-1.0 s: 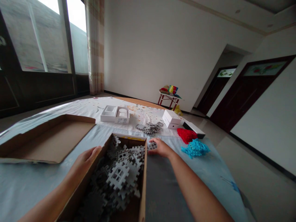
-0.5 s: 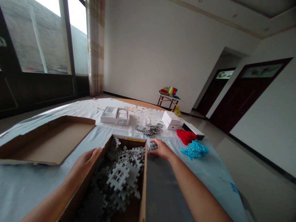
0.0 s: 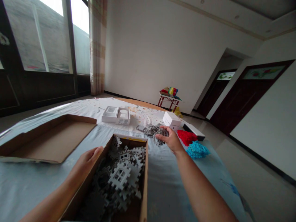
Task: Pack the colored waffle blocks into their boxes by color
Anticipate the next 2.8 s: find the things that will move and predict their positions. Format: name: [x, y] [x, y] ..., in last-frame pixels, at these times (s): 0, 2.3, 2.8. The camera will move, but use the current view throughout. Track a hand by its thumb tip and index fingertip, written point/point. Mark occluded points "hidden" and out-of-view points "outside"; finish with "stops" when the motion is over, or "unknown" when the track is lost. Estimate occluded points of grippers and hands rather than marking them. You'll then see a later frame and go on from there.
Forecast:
white cardboard shoebox: [116, 181] hidden [119, 170]
gray waffle block: hidden [139, 128] [146, 137]
right hand: [157, 136]/[160, 128] [136, 132]/[138, 125] [146, 141]/[143, 137]

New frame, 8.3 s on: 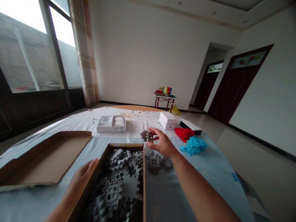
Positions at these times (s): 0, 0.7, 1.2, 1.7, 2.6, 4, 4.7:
gray waffle block: hidden hidden [168, 153] [168, 153] [168, 153] [167, 152] [135, 159]
right hand: [147, 144]/[148, 129] [155, 173]/[153, 153] [155, 174]/[153, 156] [156, 176]/[151, 159] [151, 168]/[147, 149] [167, 158]/[167, 149] [149, 153]/[150, 140]

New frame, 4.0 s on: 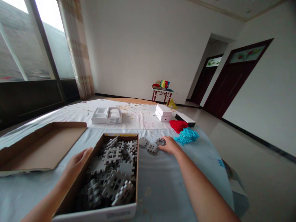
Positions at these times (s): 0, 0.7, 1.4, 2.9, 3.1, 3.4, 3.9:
gray waffle block: [160, 142] [129, 148] stops
gray window waffle block: [152, 148] [152, 148] [153, 146] [101, 190] stops
solid gray waffle block: [143, 142] [143, 142] [143, 142] [144, 143] [147, 139] [136, 130] [140, 134]
left hand: [94, 150]/[95, 153] [93, 150]/[95, 154] [93, 150]/[95, 155] [94, 149]/[95, 155] [93, 149]/[95, 156] [94, 150]/[93, 158] [93, 150]/[91, 159]
right hand: [160, 147]/[161, 139] [142, 142]/[144, 130] [153, 152]/[151, 141] [142, 149]/[143, 136] [144, 145]/[146, 132] [132, 140]/[135, 121] [132, 145]/[133, 134]

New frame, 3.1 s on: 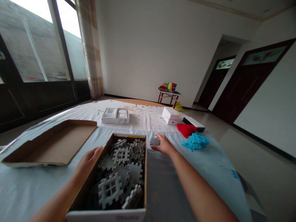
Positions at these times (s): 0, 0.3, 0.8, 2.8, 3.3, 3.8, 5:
white cardboard shoebox: [118, 176] [118, 177] [117, 178] [143, 146] [146, 147] [145, 148] [145, 152]
yellow cartoon shoebox lid: [55, 142] [55, 142] [55, 142] hidden hidden [97, 129] [137, 133]
solid gray waffle block: [155, 141] [145, 132] [149, 136] [149, 136] [149, 136] [149, 136] hidden
right hand: [152, 147]/[154, 134] [142, 142]/[145, 123] [142, 146]/[142, 136] [171, 138]/[170, 142] [172, 142]/[171, 149] [174, 142]/[168, 145] [171, 130]/[165, 129]

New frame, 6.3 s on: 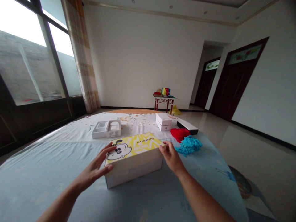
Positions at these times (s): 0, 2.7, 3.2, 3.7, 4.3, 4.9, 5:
white cardboard shoebox: [134, 168] [144, 182] [147, 180] [139, 135] [151, 130] stops
yellow cartoon shoebox lid: [134, 150] [136, 161] [137, 162] [140, 125] [152, 121] stops
left hand: [112, 163]/[116, 148] [112, 154]/[119, 161] unknown

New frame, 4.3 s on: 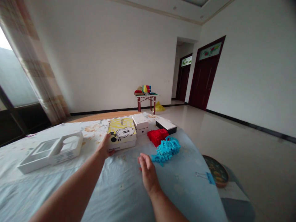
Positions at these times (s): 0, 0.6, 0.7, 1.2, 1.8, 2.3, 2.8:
white box with round-recess insert: [69, 147] [69, 147] [69, 147] [69, 147] [67, 149] [72, 171] [105, 200]
left hand: [112, 135]/[113, 139] [98, 163]/[98, 161] [93, 180]/[91, 175] [80, 199]/[84, 191] [69, 155]/[68, 150] [67, 191]/[61, 188] outside
right hand: [142, 157]/[141, 154] [141, 159]/[140, 155] [140, 160]/[139, 156] [135, 170]/[136, 164] [132, 172]/[133, 167] stops

